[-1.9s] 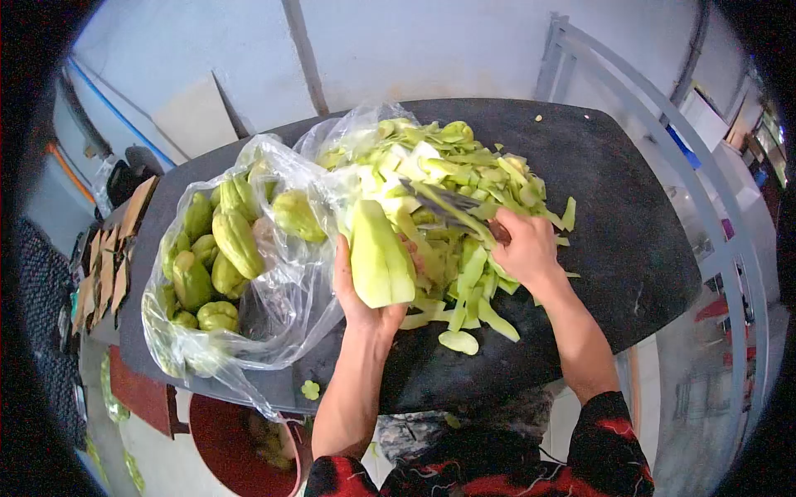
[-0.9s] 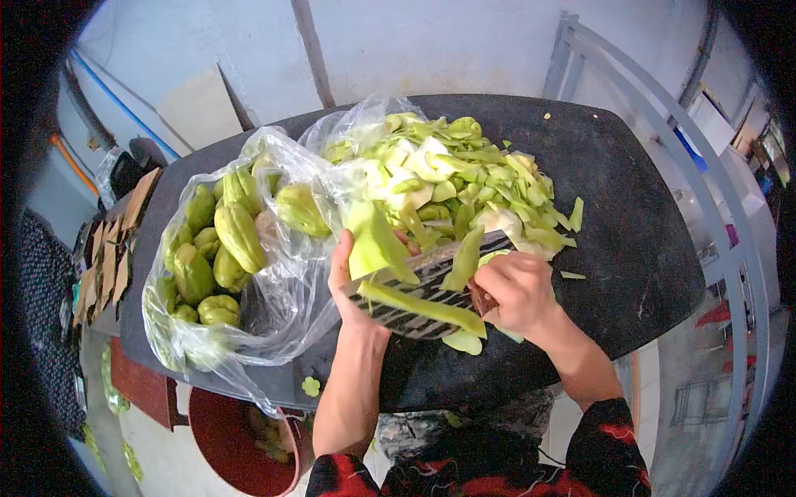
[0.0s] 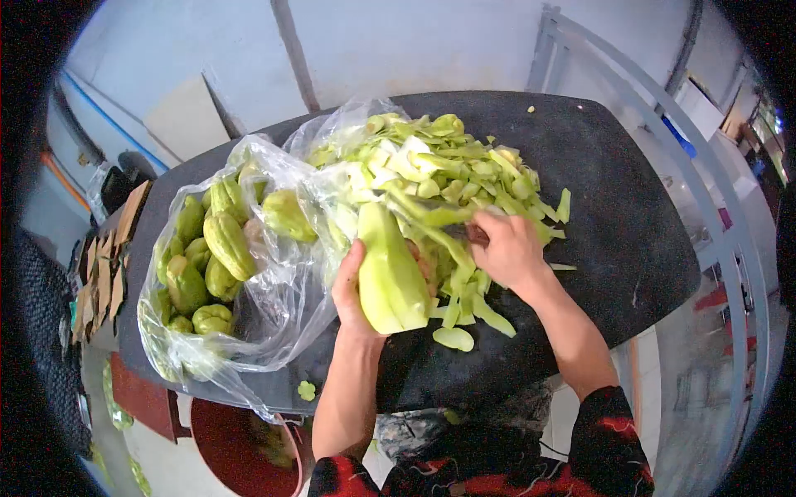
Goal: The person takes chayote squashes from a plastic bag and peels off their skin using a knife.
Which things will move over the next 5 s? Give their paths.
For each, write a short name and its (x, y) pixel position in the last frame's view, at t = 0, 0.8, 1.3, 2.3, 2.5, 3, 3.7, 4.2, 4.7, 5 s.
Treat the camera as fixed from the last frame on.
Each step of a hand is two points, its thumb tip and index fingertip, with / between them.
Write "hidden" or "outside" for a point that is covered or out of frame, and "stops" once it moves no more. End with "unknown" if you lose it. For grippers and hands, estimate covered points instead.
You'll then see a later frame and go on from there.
pale green peeled chayote: (391, 271) (360, 253) (358, 254) (375, 272) (381, 258) (382, 274) (361, 248) (356, 254) (366, 242) (361, 242)
striped cleaver knife with wooden handle: (435, 214) (408, 294) (410, 292) (427, 258) (417, 267) (433, 245) (416, 283) (421, 267) (413, 293) (420, 276)
left hand: (349, 243)/(400, 222) (320, 236)/(371, 226) (318, 237)/(364, 223) (332, 244)/(370, 220) (338, 248)/(380, 226) (339, 245)/(380, 223) (326, 235)/(368, 218) (325, 239)/(362, 218) (333, 244)/(375, 219) (332, 250)/(370, 216)
right hand: (470, 240)/(478, 235) (453, 292)/(462, 287) (455, 289)/(465, 285) (467, 264)/(475, 259) (461, 267)/(472, 269) (470, 256)/(478, 247) (467, 276)/(471, 275) (460, 273)/(469, 266) (454, 284)/(470, 282) (462, 274)/(471, 268)

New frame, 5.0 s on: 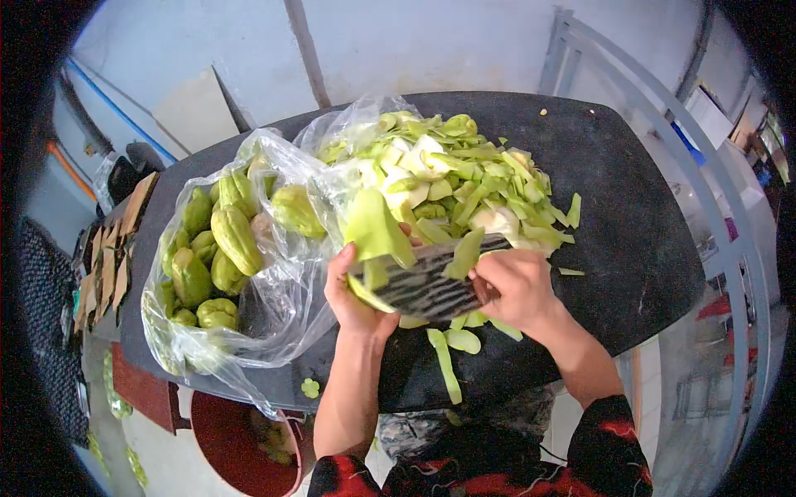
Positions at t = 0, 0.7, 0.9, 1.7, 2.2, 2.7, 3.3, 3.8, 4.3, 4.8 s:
pale green peeled chayote: (373, 241) (373, 243) (378, 245) (368, 247) (382, 251) (390, 253) (384, 250) (382, 244) (383, 237) (405, 272)
striped cleaver knife with wooden handle: (430, 277) (424, 294) (421, 299) (432, 266) (438, 265) (459, 216) (419, 300) (420, 285) (427, 277) (442, 233)
left hand: (343, 248)/(383, 215) (328, 241)/(373, 211) (338, 240)/(386, 213) (330, 241)/(371, 214) (349, 250)/(388, 219) (352, 240)/(390, 217) (350, 236)/(393, 221) (349, 240)/(383, 220) (352, 242)/(385, 220) (369, 247)/(395, 232)
right hand: (473, 276)/(482, 271) (468, 288)/(482, 287) (465, 295)/(480, 291) (470, 271)/(485, 269) (479, 266)/(493, 269) (492, 245)/(501, 235) (466, 294)/(477, 291) (470, 279)/(484, 282) (470, 276)/(488, 276) (483, 256)/(488, 245)

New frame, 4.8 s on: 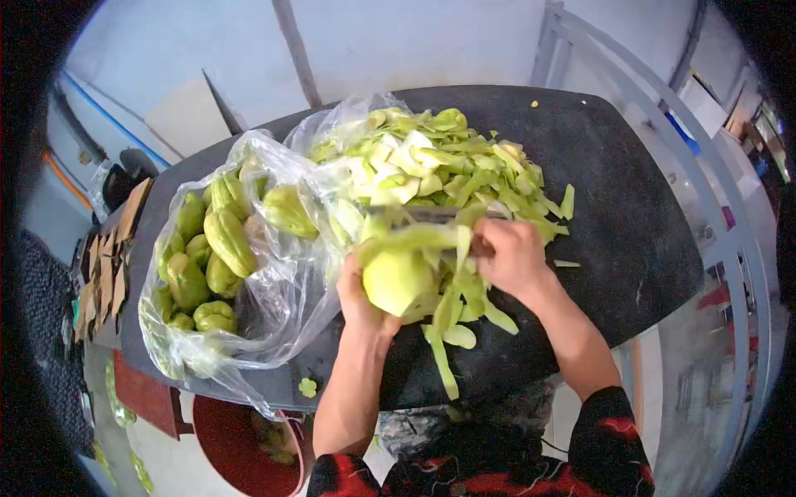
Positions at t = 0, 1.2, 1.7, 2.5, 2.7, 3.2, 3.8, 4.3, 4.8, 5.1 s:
pale green peeled chayote: (396, 268) (376, 247) (376, 238) (397, 263) (384, 253) (387, 252) (407, 262) stops
striped cleaver knife with wooden handle: (433, 229) (449, 224) (423, 278) (458, 202) (461, 201) (471, 203) (483, 210) (476, 210) (486, 203) (496, 197)
left hand: (358, 244)/(385, 229) (338, 231)/(377, 209) (341, 236)/(383, 218) (362, 244)/(404, 225) (349, 233)/(388, 214) (381, 239)/(356, 206) (439, 249)/(483, 199) (422, 256)/(449, 179) (399, 233)/(429, 159) (395, 236)/(422, 165)
right hand: (475, 250)/(479, 239) (481, 240)/(492, 239) (469, 269)/(479, 272) (493, 229)/(500, 224) (498, 228)/(506, 218) (490, 230)/(504, 219) (500, 230)/(502, 222) (500, 236)/(506, 223) (512, 229)/(513, 221) (520, 225)/(525, 216)

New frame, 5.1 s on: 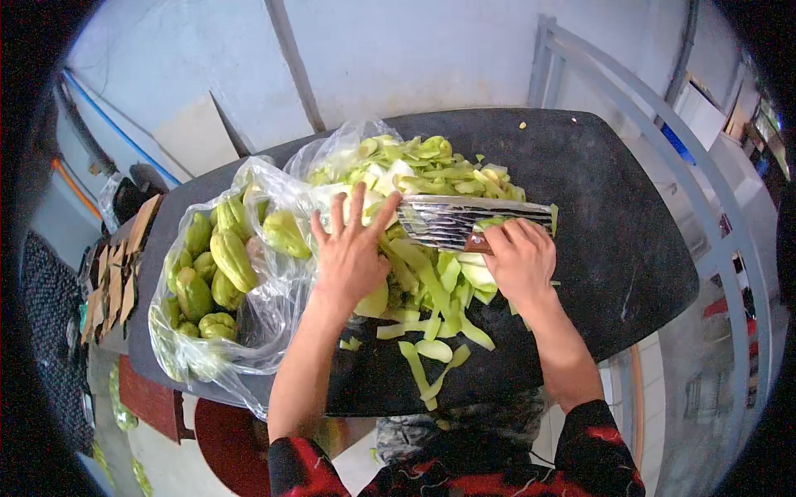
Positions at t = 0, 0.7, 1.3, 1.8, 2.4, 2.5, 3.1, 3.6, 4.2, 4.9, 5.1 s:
pale green peeled chayote: (371, 283) (371, 283) (366, 274) (362, 267) (363, 268) (362, 273) (366, 284) (369, 289) (369, 297) (369, 287) (360, 285)
left hand: (375, 258)/(396, 195) (377, 265)/(384, 211) (364, 269)/(353, 235) (382, 281)/(342, 242) (380, 294)/(345, 241) (375, 291)/(342, 242) (379, 291)/(368, 250) (368, 276)/(359, 258) (366, 250)/(366, 251) (384, 308)/(367, 254) (377, 297)/(358, 244)
right hand: (490, 247)/(493, 238) (499, 240)/(504, 227) (500, 239)/(507, 224) (500, 236)/(506, 220) (497, 241)/(504, 227) (493, 240)/(502, 226) (485, 243)/(495, 231) (484, 247)/(493, 234) (485, 244)/(494, 233) (487, 240)/(496, 231) (490, 240)/(502, 230)

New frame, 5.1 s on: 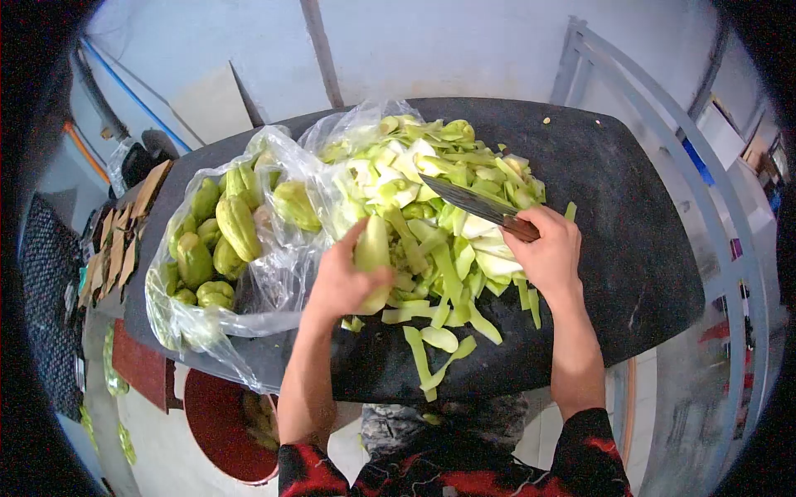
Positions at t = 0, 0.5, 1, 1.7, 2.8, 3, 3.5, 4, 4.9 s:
pale green peeled chayote: (372, 262) (378, 223) (390, 230) (392, 234) stops
striped cleaver knife with wooden handle: (478, 205) (454, 227) (419, 254) (417, 252) (410, 261) (420, 270) stops
left hand: (387, 277)/(372, 221) (351, 190)/(364, 191) (356, 199)/(380, 194) (355, 200)/(380, 198) (350, 199)/(366, 201) stops
right hand: (510, 229)/(524, 220) (477, 258)/(494, 249) (437, 289)/(455, 275) (435, 284)/(453, 270) (429, 289)/(454, 281) (435, 294)/(459, 281) stops

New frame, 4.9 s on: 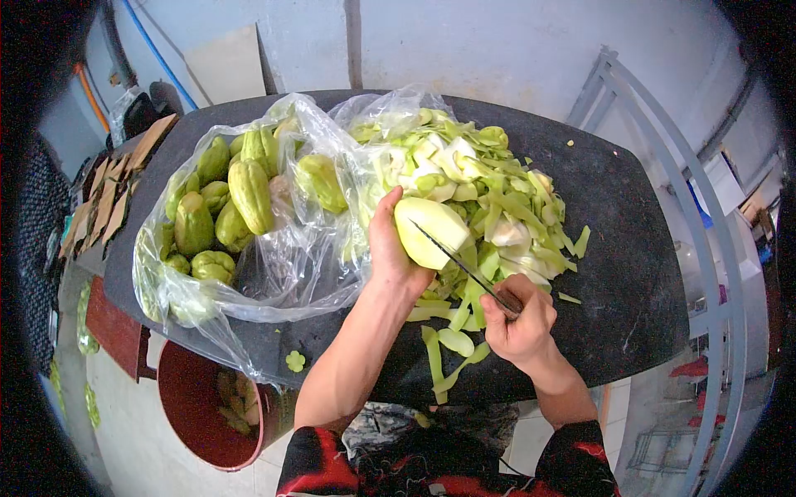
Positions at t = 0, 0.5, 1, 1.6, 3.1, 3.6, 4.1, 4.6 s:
pale green peeled chayote: (430, 232) (432, 235) (435, 237) (460, 235) (472, 251) (480, 245) (481, 241) (478, 236)
striped cleaver knife with wooden handle: (465, 268) (462, 259) (459, 258) (527, 217) (508, 221) (511, 214) (515, 213) (486, 224)
left hand: (397, 188)/(415, 190) (402, 191)/(420, 191) (405, 196)/(407, 192) (447, 230)/(448, 210) (473, 271)/(466, 237) (480, 261)/(475, 229) stops
right hand: (480, 299)/(503, 291) (472, 294)/(493, 287) (465, 293)/(489, 283) (534, 253)/(532, 285) (496, 285)/(518, 288) (491, 276)/(511, 288) (489, 272)/(497, 283) (477, 274)/(481, 281)

